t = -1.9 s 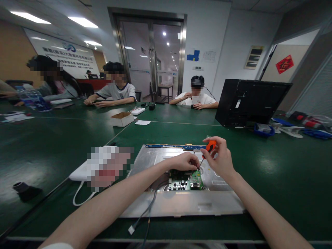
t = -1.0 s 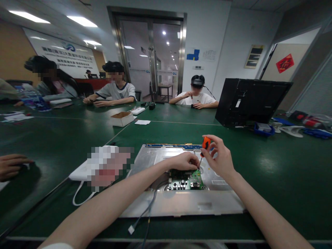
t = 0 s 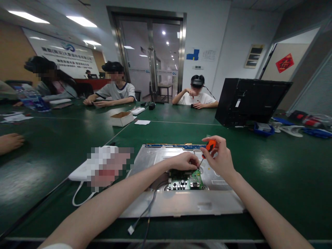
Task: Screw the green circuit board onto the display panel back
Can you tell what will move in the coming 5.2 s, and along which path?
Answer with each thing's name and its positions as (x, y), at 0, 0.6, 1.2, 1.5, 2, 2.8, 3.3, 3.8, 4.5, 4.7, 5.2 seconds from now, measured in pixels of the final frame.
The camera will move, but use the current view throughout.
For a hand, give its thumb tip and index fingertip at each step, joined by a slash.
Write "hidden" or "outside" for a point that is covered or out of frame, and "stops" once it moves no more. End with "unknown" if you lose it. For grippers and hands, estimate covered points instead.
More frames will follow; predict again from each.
right hand: (202, 148)/(207, 140) (205, 147)/(203, 137) (204, 146)/(201, 137) (201, 149)/(204, 140) (204, 147)/(201, 137) (203, 146)/(199, 137) (201, 148)/(208, 140) (206, 145)/(199, 137) (203, 147)/(203, 137) (204, 146)/(201, 135) (202, 147)/(208, 140)

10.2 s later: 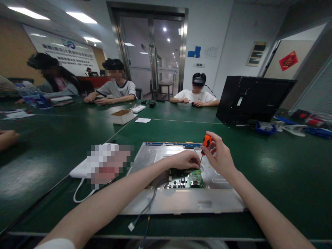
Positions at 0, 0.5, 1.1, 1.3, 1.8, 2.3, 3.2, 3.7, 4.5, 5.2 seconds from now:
orange and black screwdriver: (205, 145) (208, 144) (209, 144) (208, 144) (208, 144) (214, 143) (223, 156) (223, 157) (229, 160) (224, 163)
left hand: (199, 169)/(198, 170) (199, 168)/(198, 168) (177, 152)/(175, 152) (174, 158)/(171, 156) (177, 156)/(181, 159) (195, 175)/(200, 178) (200, 192)/(203, 194) (199, 189)/(201, 189) (204, 190)/(204, 182) (202, 188)/(202, 189)
right hand: (203, 146)/(204, 134) (206, 145)/(208, 134) (205, 145)/(209, 134) (206, 144)/(208, 134) (206, 145)/(208, 134) (211, 144)/(213, 131) (222, 156)/(227, 142) (222, 158)/(227, 144) (227, 160)/(234, 145) (222, 162)/(227, 148)

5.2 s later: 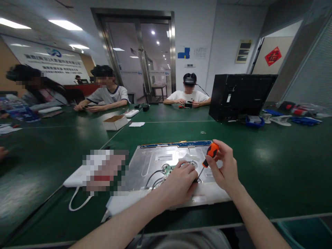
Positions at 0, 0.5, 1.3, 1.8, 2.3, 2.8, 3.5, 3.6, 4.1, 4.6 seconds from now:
orange and black screwdriver: (210, 156) (207, 157) (205, 158) (204, 158) (204, 158) (204, 159) stops
right hand: (208, 156)/(211, 143) (205, 158)/(208, 143) (205, 159)/(206, 146) (201, 160)/(204, 147) (202, 160)/(205, 146) (197, 162)/(203, 147) stops

